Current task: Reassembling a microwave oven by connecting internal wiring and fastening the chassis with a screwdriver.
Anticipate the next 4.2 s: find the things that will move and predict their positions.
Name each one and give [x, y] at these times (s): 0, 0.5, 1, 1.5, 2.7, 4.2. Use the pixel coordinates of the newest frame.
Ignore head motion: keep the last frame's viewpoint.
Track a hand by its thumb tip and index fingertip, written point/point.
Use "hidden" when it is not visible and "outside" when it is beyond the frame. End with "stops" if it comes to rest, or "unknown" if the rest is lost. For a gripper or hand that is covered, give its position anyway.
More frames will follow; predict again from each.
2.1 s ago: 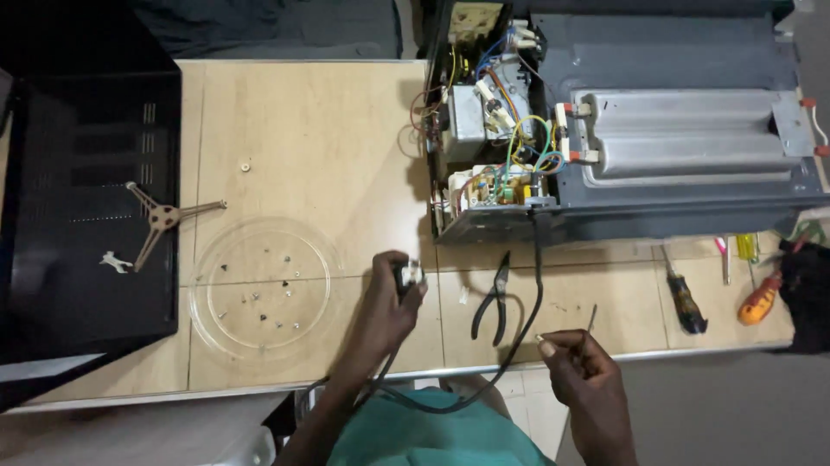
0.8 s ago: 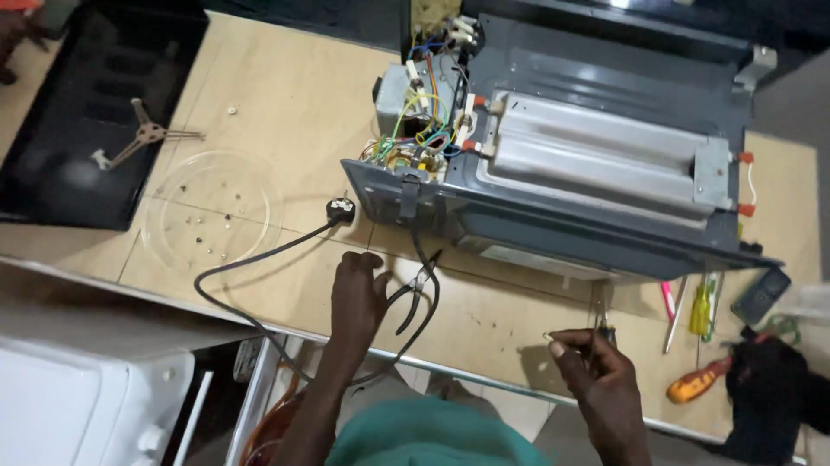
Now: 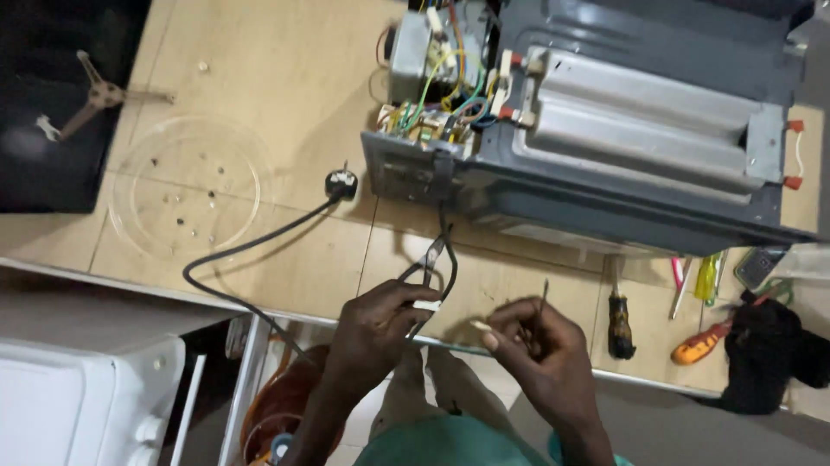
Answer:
small white plastic fuse holder: [427, 306] [423, 319] [424, 322] [453, 348] [628, 445] [521, 332]
small cartridge fuse: [480, 325] [435, 321] hidden hidden hidden hidden
thin metal rod: [542, 300] [482, 301] [475, 289] [498, 306] [666, 378] [560, 287]
left hand: [419, 310]/[437, 299] [419, 317]/[435, 310] [420, 325]/[428, 311] [432, 346]/[449, 336] [621, 464]/[628, 432] [505, 337]/[509, 337]
right hand: [488, 336]/[492, 332] [441, 324]/[444, 325] [437, 331]/[447, 330] [461, 355]/[472, 346] [626, 438]/[620, 422] [526, 331]/[524, 342]

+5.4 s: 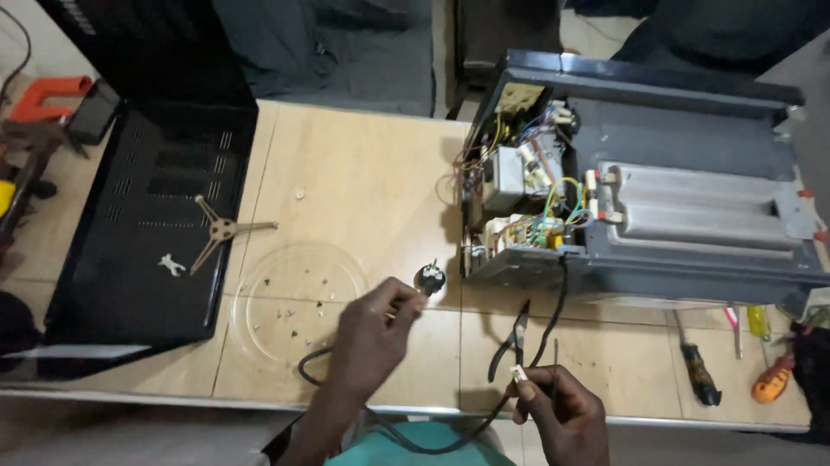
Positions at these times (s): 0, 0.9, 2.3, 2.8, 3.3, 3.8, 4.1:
black power plug with cord: [429, 278] [438, 278] [433, 316] [435, 315] stops
small white plastic fuse holder: [519, 374] hidden [436, 317] [438, 318] [435, 313] [460, 327] [468, 335]
thin metal rod: [555, 357] hidden [468, 307] [445, 303] [451, 301] [475, 320] [486, 324]
left hand: [424, 301]/[423, 307] [444, 295]/[435, 276] [444, 330]/[429, 299] [436, 331]/[431, 300] [430, 330]/[425, 303] [458, 333]/[460, 315] [467, 343]/[470, 323]

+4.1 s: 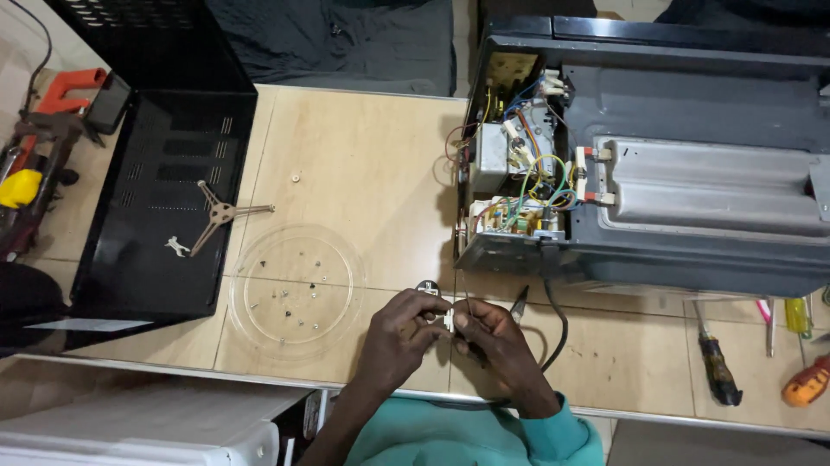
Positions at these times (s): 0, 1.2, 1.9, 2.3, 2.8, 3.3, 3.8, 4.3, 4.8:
small white plastic fuse holder: [447, 320] [448, 309] [428, 293] stops
thin metal rod: [468, 308] [462, 302] [444, 280] [436, 275] [438, 271] [440, 271] [442, 272] [442, 267] [442, 262]
left hand: [445, 327]/[449, 307] [421, 317]/[410, 286] [416, 292]/[420, 286] [415, 289]/[419, 288] [417, 290]/[421, 288] [417, 292]/[417, 282] [405, 291]/[421, 290] [425, 306]/[421, 280] [425, 305]/[421, 282]
right hand: [458, 314]/[452, 327] [456, 318]/[460, 303] [437, 299]/[433, 285] [434, 290]/[434, 286] [433, 290]/[439, 285] [436, 290]/[444, 284] [435, 291]/[434, 292] [446, 296]/[443, 289] [435, 291]/[434, 286]

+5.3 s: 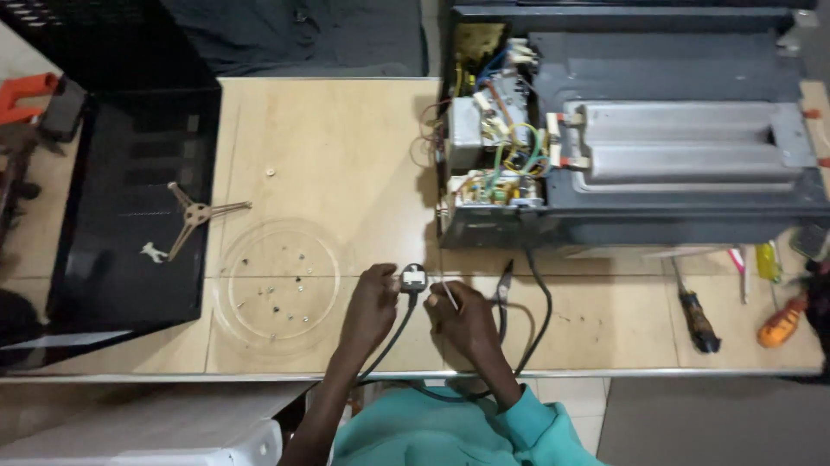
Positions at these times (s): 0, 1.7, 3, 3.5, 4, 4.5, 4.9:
thin metal rod: [449, 294] [545, 365] hidden hidden hidden hidden hidden
black-handled screwdriver: [695, 316] [695, 316] [695, 316] [698, 304] [750, 366] [720, 308] [720, 305]
left hand: [399, 284]/[393, 267] [450, 386]/[455, 380] unknown
right hand: [433, 299]/[431, 291] [548, 377]/[529, 378] [743, 308]/[743, 301] [688, 311]/[704, 297] [749, 370]/[758, 360] [717, 311]/[730, 306] [709, 307]/[735, 301]

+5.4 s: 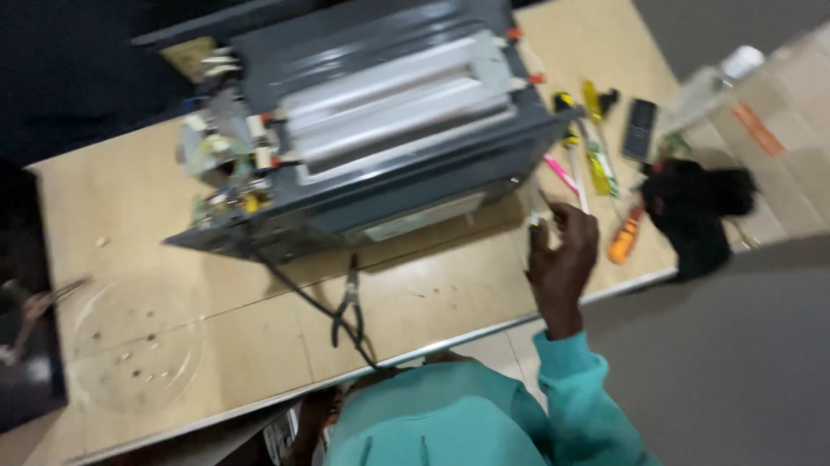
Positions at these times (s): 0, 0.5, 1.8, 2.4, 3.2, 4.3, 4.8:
thin metal rod: hidden [549, 199] [552, 235] [563, 230] stops
black-handled screwdriver: [536, 227] [537, 245] stops
uncovered microwave oven: [363, 116] [363, 116] [363, 116] [363, 116] [377, 138] [367, 136] [364, 107]
left hand: [344, 403]/[349, 399] [335, 417]/[343, 415] [169, 325]/[194, 321] [48, 227]/[50, 209] [193, 68]/[194, 43] [175, 50]/[159, 28] [170, 40]/[185, 28]
right hand: [542, 218]/[550, 207] [529, 233]/[530, 220] [536, 274]/[537, 268] [547, 251]/[546, 238] [564, 150]/[544, 162] [550, 165]/[538, 178] [420, 255]/[414, 228]

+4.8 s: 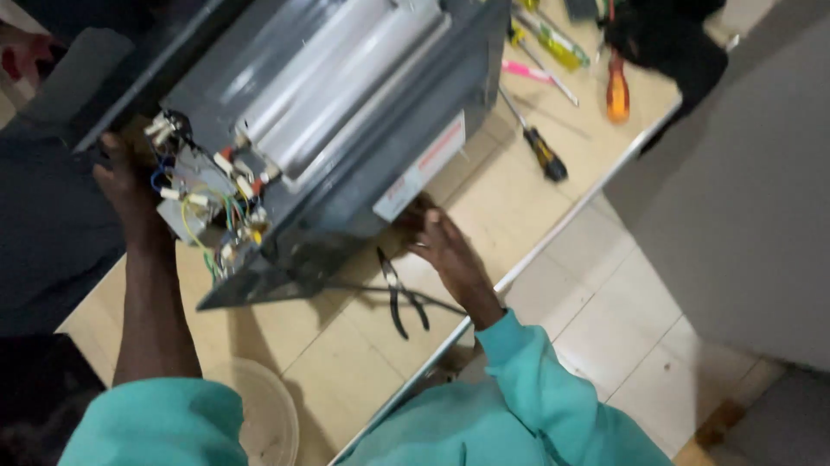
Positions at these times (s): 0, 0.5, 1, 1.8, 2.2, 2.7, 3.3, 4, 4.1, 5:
black-handled screwdriver: [541, 149] [541, 149] [541, 149] [540, 132] [565, 133] [534, 213] [493, 318] [420, 383] [416, 392] [433, 388]
uncovered microwave oven: [311, 116] [290, 116] [324, 107] stops
small silver screw: hidden hidden hidden hidden hidden hidden hidden [209, 418] [202, 423] [274, 393]
left hand: [107, 141]/[116, 128] [92, 150]/[118, 125] [271, 307]/[260, 295] [327, 311]/[301, 290] [354, 326]/[305, 296] [289, 393]/[278, 378] [193, 452]/[183, 441] [209, 420]/[210, 415] [202, 428]/[201, 423] [273, 400]/[271, 391]
right hand: [433, 215]/[415, 196] [375, 278]/[363, 261] [408, 255]/[395, 232] [535, 155]/[550, 136] [568, 150]/[563, 137] [606, 150]/[592, 145] [478, 317]/[496, 319] [409, 406]/[408, 382] [404, 415]/[398, 388] [418, 410]/[411, 382]

